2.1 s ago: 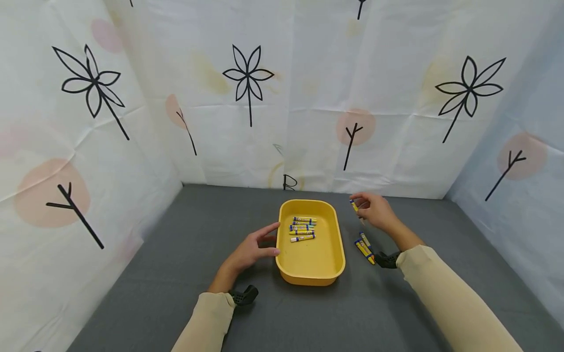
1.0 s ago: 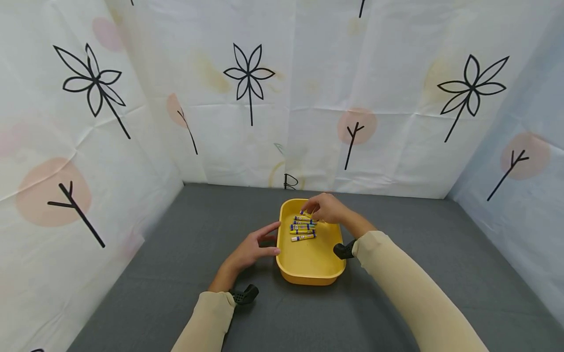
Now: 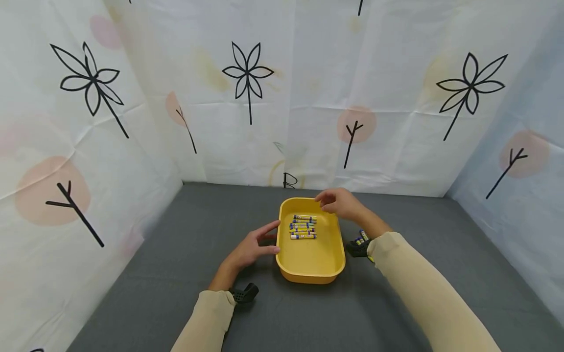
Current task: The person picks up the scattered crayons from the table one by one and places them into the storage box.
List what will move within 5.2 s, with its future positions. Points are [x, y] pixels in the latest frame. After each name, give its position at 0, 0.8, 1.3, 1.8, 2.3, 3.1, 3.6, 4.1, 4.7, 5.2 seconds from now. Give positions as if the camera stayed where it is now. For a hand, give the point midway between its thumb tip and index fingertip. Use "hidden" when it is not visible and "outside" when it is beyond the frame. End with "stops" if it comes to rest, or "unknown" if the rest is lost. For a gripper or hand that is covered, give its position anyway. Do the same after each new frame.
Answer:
blue crayon in yellow wrapper: [364, 236] [364, 236] [367, 240] [363, 229] [348, 209] [311, 216] [307, 231] [305, 255] stops
right hand: [318, 206] [361, 228] [364, 237] [360, 225] [343, 202] [304, 212] [299, 227] [308, 213] [343, 216] [359, 239]

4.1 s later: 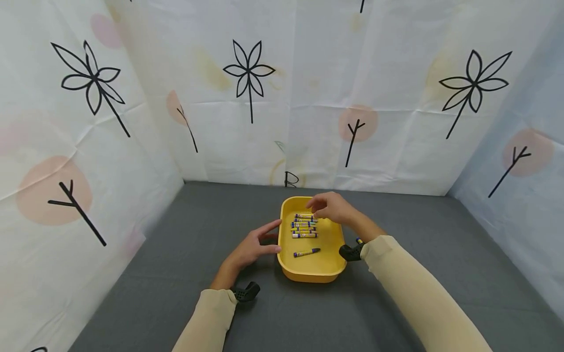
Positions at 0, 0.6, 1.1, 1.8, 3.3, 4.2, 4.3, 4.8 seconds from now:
orange crayon in yellow wrapper: [369, 247] [369, 247] [369, 247] [374, 252] [327, 210] [306, 244] stops
right hand: [310, 212] [344, 215] [361, 238] [366, 246] [321, 203] [302, 219] [304, 217] [335, 207]

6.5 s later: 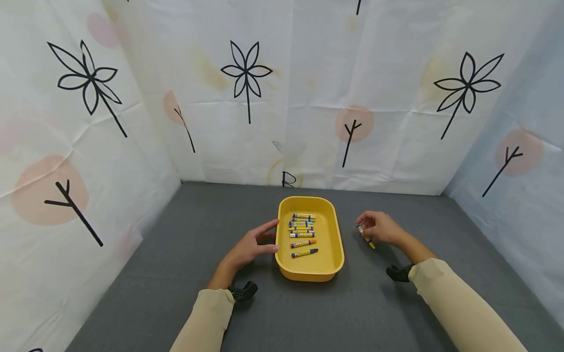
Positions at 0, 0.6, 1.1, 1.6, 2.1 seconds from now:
yellow crayon in yellow wrapper: [366, 237] [352, 216] [333, 208] [317, 215] [303, 240]
right hand: [359, 230] [346, 208] [327, 201] [309, 211] [304, 217]

